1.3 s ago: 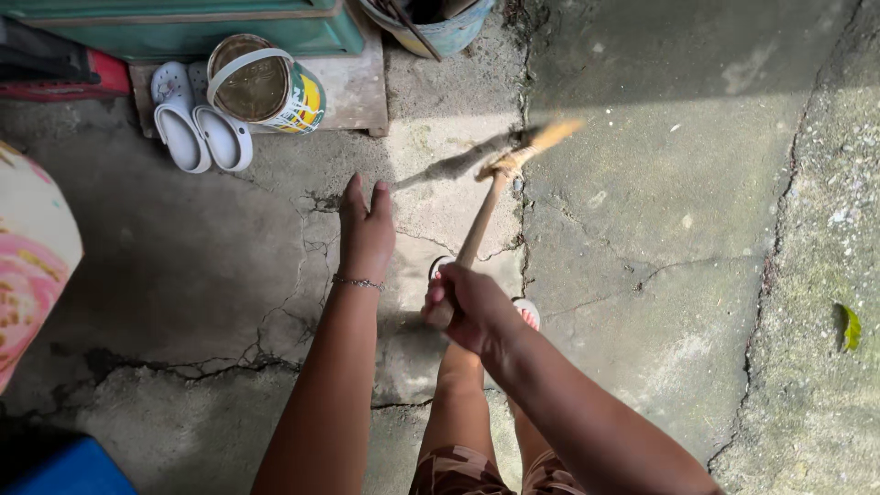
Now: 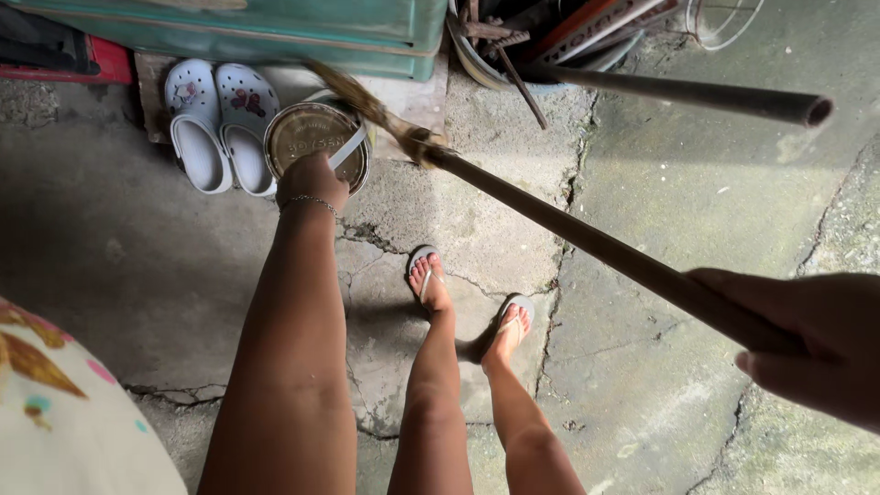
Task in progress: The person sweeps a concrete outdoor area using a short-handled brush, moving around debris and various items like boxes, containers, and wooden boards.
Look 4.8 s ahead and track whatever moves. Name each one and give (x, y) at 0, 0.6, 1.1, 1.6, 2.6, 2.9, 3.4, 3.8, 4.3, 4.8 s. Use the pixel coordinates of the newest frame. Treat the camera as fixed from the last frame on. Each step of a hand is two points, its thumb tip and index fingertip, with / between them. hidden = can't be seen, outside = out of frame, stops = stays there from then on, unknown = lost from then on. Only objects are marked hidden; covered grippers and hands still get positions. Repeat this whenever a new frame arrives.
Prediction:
straw broom with wooden handle: (474, 173) (459, 227) (482, 231) (533, 237) (647, 265) (513, 218) (669, 293) (349, 338) outside outside
green and yellow paint can with white handle: (319, 143) (354, 302) (353, 232) (356, 144) (351, 121) (351, 139) stops
left hand: (341, 181)/(328, 159) (347, 299)/(333, 291) (352, 241)/(338, 235) (337, 126)/(323, 125) (392, 151)/(366, 107) (504, 203)/(480, 156) (528, 319)/(505, 278) (427, 370)/(402, 334) (602, 359)/(582, 320) outside
right hand: (740, 369)/(698, 300) (489, 361)/(474, 373) (516, 327)/(521, 346) (576, 363)/(578, 368) (602, 345)/(600, 353) (573, 320)/(569, 319) (636, 422)/(643, 387) (417, 411)/(409, 383) (760, 429)/(756, 426) (768, 464)/(782, 429)

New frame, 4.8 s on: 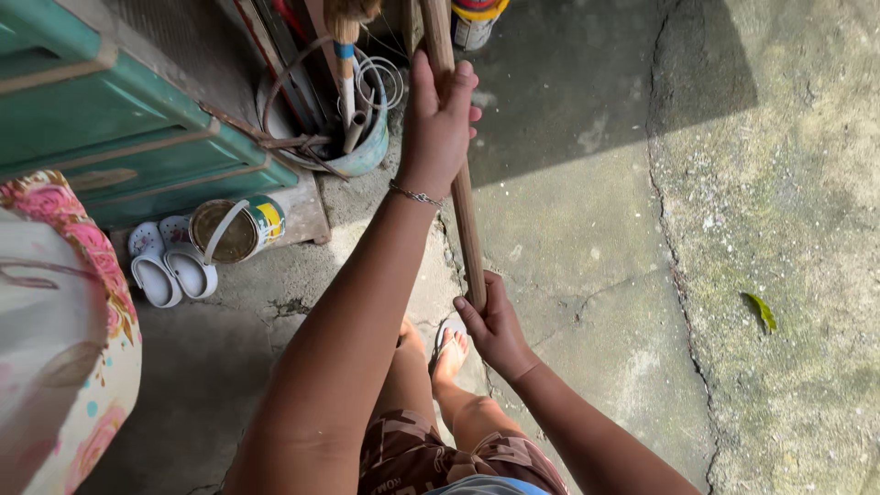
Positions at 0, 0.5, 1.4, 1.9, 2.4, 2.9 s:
straw broom with wooden handle: (440, 48) outside outside outside stops
left hand: (471, 63)/(453, 45) outside outside outside (206, 99)/(201, 91) outside
right hand: (456, 298)/(468, 278) (293, 37)/outside outside outside (257, 64)/(229, 64) outside

